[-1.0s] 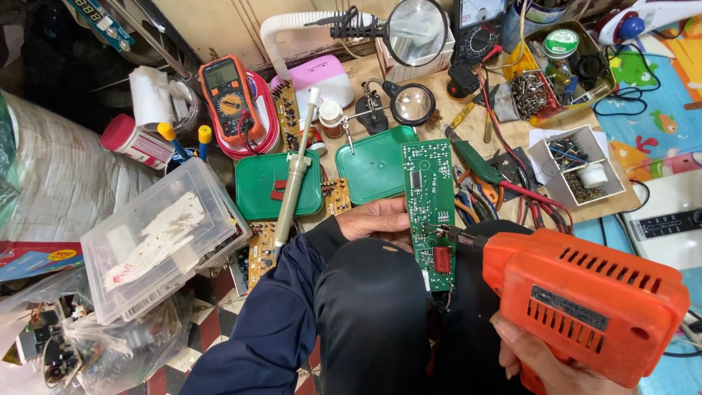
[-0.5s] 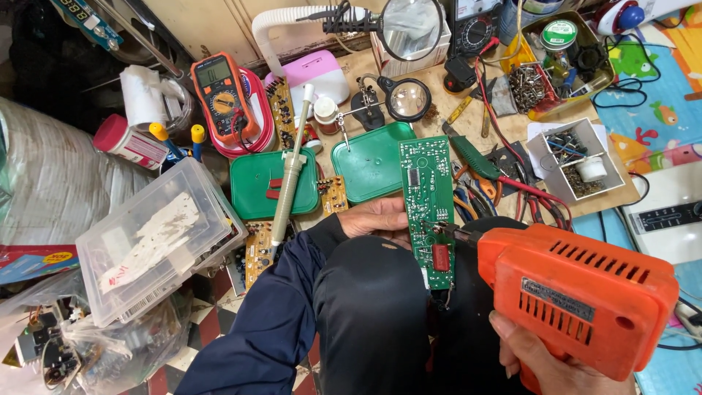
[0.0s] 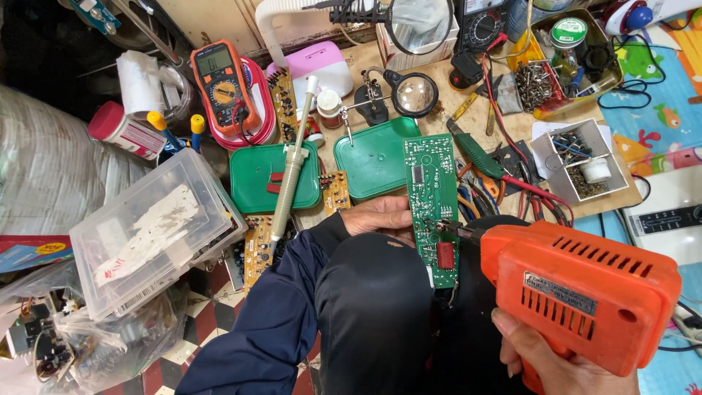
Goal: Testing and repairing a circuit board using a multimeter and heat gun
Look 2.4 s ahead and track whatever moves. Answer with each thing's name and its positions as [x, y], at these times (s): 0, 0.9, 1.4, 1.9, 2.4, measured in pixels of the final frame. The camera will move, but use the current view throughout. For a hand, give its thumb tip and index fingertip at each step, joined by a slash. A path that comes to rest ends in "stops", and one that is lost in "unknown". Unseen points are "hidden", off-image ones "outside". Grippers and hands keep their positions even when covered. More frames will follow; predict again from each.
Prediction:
orange soldering gun: [570, 290] [569, 289] [574, 286] [585, 278] [595, 276]
right hand: [509, 319]/[521, 301] [507, 319]/[522, 293] [509, 318]/[523, 294] [515, 315]/[523, 303] [527, 316]/[526, 309]

